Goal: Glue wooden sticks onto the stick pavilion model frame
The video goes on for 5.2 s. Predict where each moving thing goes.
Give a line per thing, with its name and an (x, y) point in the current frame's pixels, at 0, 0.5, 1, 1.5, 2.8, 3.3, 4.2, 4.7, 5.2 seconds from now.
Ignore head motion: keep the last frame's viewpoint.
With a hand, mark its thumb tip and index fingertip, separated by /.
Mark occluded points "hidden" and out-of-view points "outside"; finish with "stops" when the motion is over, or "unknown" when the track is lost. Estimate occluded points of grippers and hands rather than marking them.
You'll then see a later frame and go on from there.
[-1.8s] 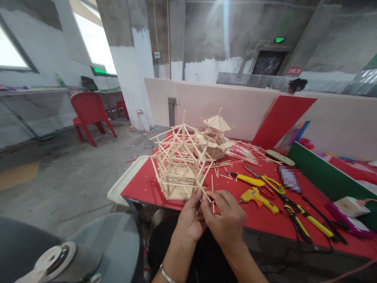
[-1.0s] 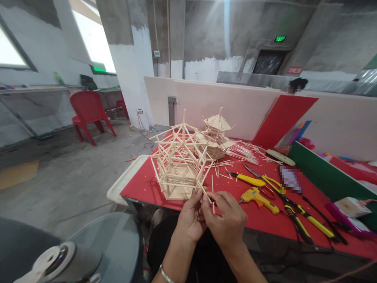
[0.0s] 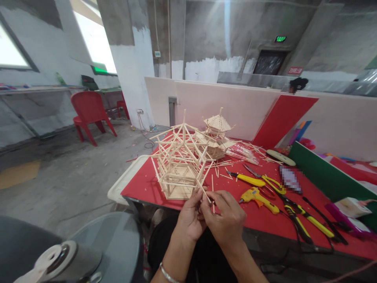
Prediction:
short wooden stick: (205, 193) (205, 193) (205, 193) (205, 193) (209, 196) (231, 224) (236, 208) (230, 195) (231, 193)
left hand: (203, 190)/(205, 190) (203, 190)/(205, 189) (203, 190)/(204, 190) (201, 190)/(205, 189) (197, 195)/(200, 202) (217, 226)/(238, 218) (237, 213)/(239, 218) (234, 197)/(229, 198) (235, 197)/(230, 197)
right hand: (207, 197)/(206, 194) (207, 197)/(206, 194) (207, 197)/(206, 195) (207, 197)/(206, 194) (212, 200)/(210, 199) (230, 223)/(225, 224) (248, 212)/(241, 200) (269, 186)/(269, 181) (287, 198)/(292, 191)

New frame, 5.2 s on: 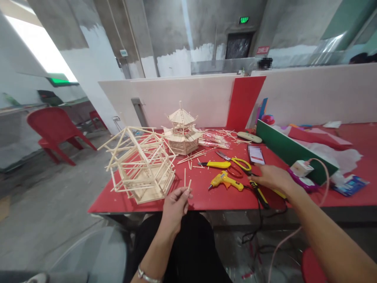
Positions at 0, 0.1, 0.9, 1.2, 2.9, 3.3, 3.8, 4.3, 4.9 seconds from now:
short wooden stick: (189, 187) (194, 186) (225, 186) (199, 192) (194, 200) (189, 200) (180, 204) (171, 199) (159, 208)
black and yellow snips: (259, 187) (259, 187) (307, 211) (227, 233) (207, 221) (204, 221) (207, 226) (187, 188) (187, 191)
left hand: (191, 190)/(191, 190) (196, 190)/(196, 190) (228, 190)/(226, 192) (200, 195)/(200, 195) (194, 205)/(186, 219) (189, 203)/(186, 213) (181, 206)/(182, 211) (172, 202)/(174, 198) (156, 211)/(161, 207)
right hand: (248, 177)/(254, 168) (254, 189)/(260, 181) (320, 206)/(280, 198) (241, 252)/(209, 211) (210, 243)/(197, 217) (207, 245)/(193, 211) (215, 244)/(191, 230) (184, 194)/(195, 187) (158, 211)/(153, 206)

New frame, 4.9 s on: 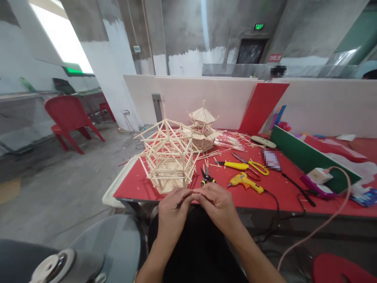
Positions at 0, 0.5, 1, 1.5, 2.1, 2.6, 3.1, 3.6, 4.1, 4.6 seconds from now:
short wooden stick: (195, 193) (186, 187) (183, 189) (183, 194) (179, 197) (180, 197) (180, 197) (181, 197) (184, 196) (191, 194)
yellow hot glue gun: (245, 182) (241, 180) (241, 182) (226, 165) (212, 163) (212, 163) (214, 167) (216, 169) (246, 179) (253, 188)
left hand: (191, 196)/(195, 193) (187, 188)/(186, 186) (183, 187)/(177, 185) (184, 191)/(180, 191) (179, 193)/(178, 194) (178, 193)/(180, 195) (178, 192)/(178, 195) (180, 193)/(180, 195) (184, 192)/(181, 197) (189, 190)/(188, 196)
right hand: (196, 196)/(190, 192) (248, 182)/(246, 176) (251, 189)/(247, 185) (218, 180)/(228, 174) (213, 170)/(220, 169) (215, 171)/(220, 167) (217, 174)/(223, 170) (221, 176)/(226, 176) (242, 186)/(254, 184) (198, 206)/(199, 195)

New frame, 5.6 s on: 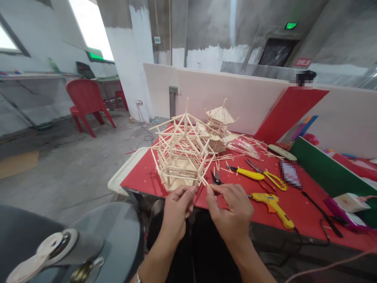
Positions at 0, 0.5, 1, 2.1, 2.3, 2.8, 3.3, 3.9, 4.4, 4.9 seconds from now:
left hand: (197, 188)/(198, 193) (198, 181)/(199, 185) (201, 180)/(205, 180) (204, 179)/(205, 179) (204, 179)/(206, 179) (205, 180)/(205, 180) (203, 179)/(206, 179) (203, 179)/(205, 180) (203, 179)/(205, 180) (188, 190)/(184, 186)
right hand: (211, 190)/(210, 189) (208, 186)/(206, 184) (206, 186)/(206, 184) (209, 191)/(208, 184) (209, 189)/(208, 184) (208, 187)/(207, 184) (210, 196)/(209, 183) (209, 199)/(209, 183) (208, 199)/(209, 182) (234, 196)/(232, 188)

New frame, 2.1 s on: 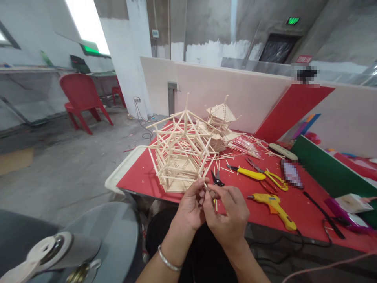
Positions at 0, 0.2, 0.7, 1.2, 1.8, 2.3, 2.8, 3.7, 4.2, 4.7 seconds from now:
wooden stick pavilion frame: (181, 153) (181, 153) (181, 153) (181, 153) (181, 153) (181, 153) (181, 153) (180, 150) (176, 148) (171, 151)
left hand: (204, 180)/(206, 181) (205, 180)/(206, 181) (206, 181)/(206, 181) (203, 181)/(207, 181) (204, 180)/(205, 182) (204, 181)/(205, 182) (188, 192)/(183, 188) (190, 190)/(182, 185) (183, 185)/(182, 181) (211, 174)/(211, 174)
right hand: (210, 195)/(210, 186) (210, 192)/(209, 187) (209, 190)/(208, 186) (212, 199)/(210, 186) (210, 203)/(210, 186) (209, 203)/(210, 185) (236, 199)/(233, 190) (223, 200)/(219, 197) (230, 196)/(228, 190) (245, 211)/(241, 204)

